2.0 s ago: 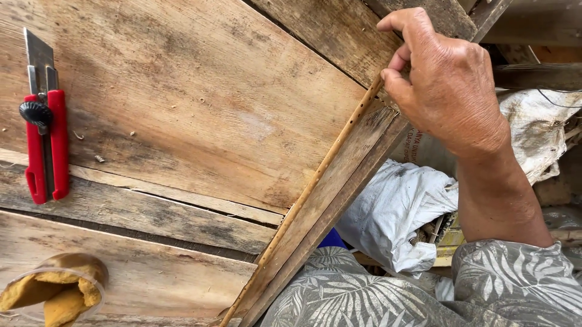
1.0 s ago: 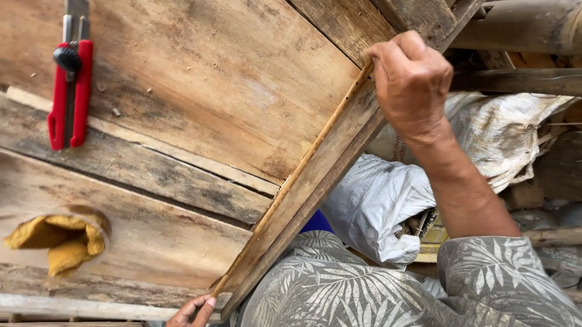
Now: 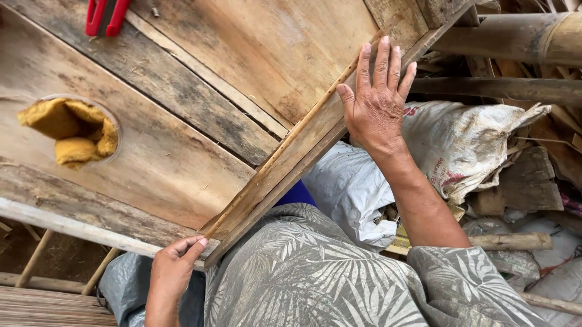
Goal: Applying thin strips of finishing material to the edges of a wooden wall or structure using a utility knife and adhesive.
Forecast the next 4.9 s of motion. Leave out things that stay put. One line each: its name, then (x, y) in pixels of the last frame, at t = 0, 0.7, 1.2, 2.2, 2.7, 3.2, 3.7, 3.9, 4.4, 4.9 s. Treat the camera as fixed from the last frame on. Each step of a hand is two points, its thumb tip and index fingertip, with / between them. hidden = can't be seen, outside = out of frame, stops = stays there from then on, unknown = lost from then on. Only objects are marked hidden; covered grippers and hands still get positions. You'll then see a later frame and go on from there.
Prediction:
long perforated brown tape strip: (296, 132) (285, 145) (281, 147) (271, 154) (241, 195) (233, 207) (252, 192) (251, 193) (255, 193) (277, 189)
left hand: (204, 242)/(204, 240) (200, 248)/(202, 244) (200, 241)/(202, 239) (202, 256)/(207, 246) (203, 264)/(211, 245) (195, 251)/(208, 233) (216, 268)/(226, 248) (218, 265)/(225, 249) (213, 229)/(228, 216) (236, 161)/(252, 134)
right hand: (335, 85)/(365, 47) (314, 110)/(343, 76) (301, 117)/(338, 84) (275, 187)/(282, 171) (223, 279)/(217, 266) (204, 280)/(204, 265) (214, 286)/(214, 283) (216, 296)/(215, 293) (226, 306)/(221, 300) outside/(221, 325)

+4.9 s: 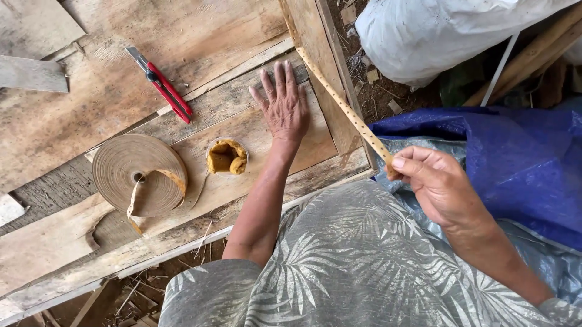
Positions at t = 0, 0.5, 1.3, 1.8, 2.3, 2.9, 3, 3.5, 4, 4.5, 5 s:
long perforated brown tape strip: (305, 56) (308, 71) (317, 90) (316, 95) (317, 101) (318, 112) (318, 113) (320, 120) (319, 121) (320, 124) (323, 127)
left hand: (302, 87)/(287, 63) (304, 87)/(293, 63) (297, 90)/(300, 65) (300, 89)/(293, 64) (310, 92)/(304, 66) (312, 92)/(302, 66) (313, 93)/(302, 66) (327, 115)/(309, 73) (332, 126)/(316, 79) (327, 126)/(329, 100) (340, 142)/(329, 97)
right hand: (398, 161)/(389, 165) (365, 187)/(363, 190) (357, 180)/(357, 186) (346, 179)/(346, 185) (345, 178)/(346, 184) (345, 176)/(345, 182) (345, 175)/(344, 180) (346, 175)/(346, 180) (345, 173)/(346, 181) (343, 170)/(346, 184) (343, 169)/(345, 179)

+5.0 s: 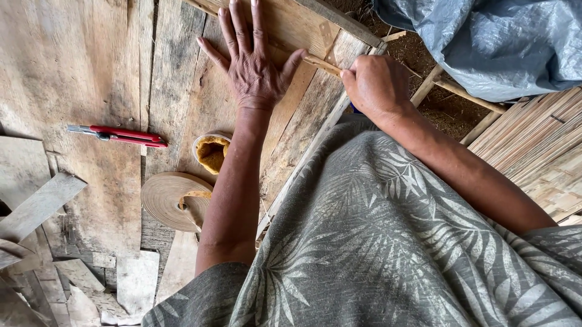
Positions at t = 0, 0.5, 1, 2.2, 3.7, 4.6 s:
long perforated brown tape strip: (279, 45) (280, 44) (280, 53) outside stops
left hand: (308, 49)/(252, 3) (318, 54)/(244, 1) (316, 59)/(246, 11) (309, 56)/(248, 8) (230, 45)/(197, 32) (231, 40)/(198, 32)
right hand: (342, 71)/(353, 81) (342, 68)/(352, 78) (342, 75)/(349, 78) (316, 107)/(306, 63) (270, 70)/(238, 39) (212, 50)/(173, 11)

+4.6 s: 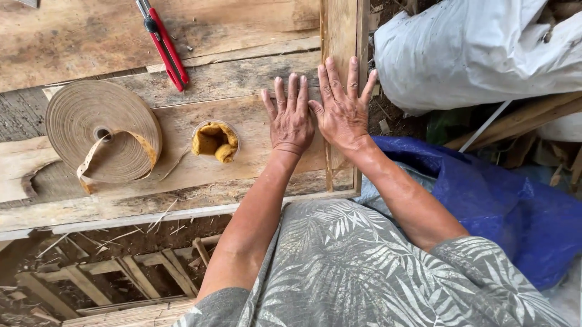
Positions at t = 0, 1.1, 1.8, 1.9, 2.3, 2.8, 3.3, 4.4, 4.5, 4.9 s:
right hand: (307, 101)/(319, 66) (290, 54)/(309, 6) outside outside outside outside outside (307, 115)/(320, 81) (307, 120)/(322, 86) (314, 161)/(328, 131)

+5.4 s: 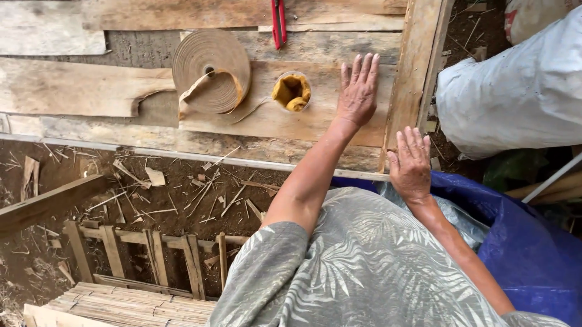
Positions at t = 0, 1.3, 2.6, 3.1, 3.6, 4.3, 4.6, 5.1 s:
red utility knife: (278, 18) (278, 18) (284, 24) (312, 61) (288, 44) (282, 17) (281, 14) (277, 15)
roll of brown paper tape: (210, 72) (207, 73) (197, 58) (191, 57) (211, 69) stops
left hand: (367, 89)/(376, 57) (181, 116)/(176, 97) (170, 99)/(176, 94) (241, 36)/(247, 35) (267, 11)/(270, 13) outside outside (267, 2)/outside
right hand: (389, 153)/(399, 132) (282, 61)/(287, 51) (268, 38)/(276, 44) (293, 70)/(300, 61) (283, 48)/(289, 29) (290, 23)/(283, 0) (285, 15)/outside (286, 16)/outside

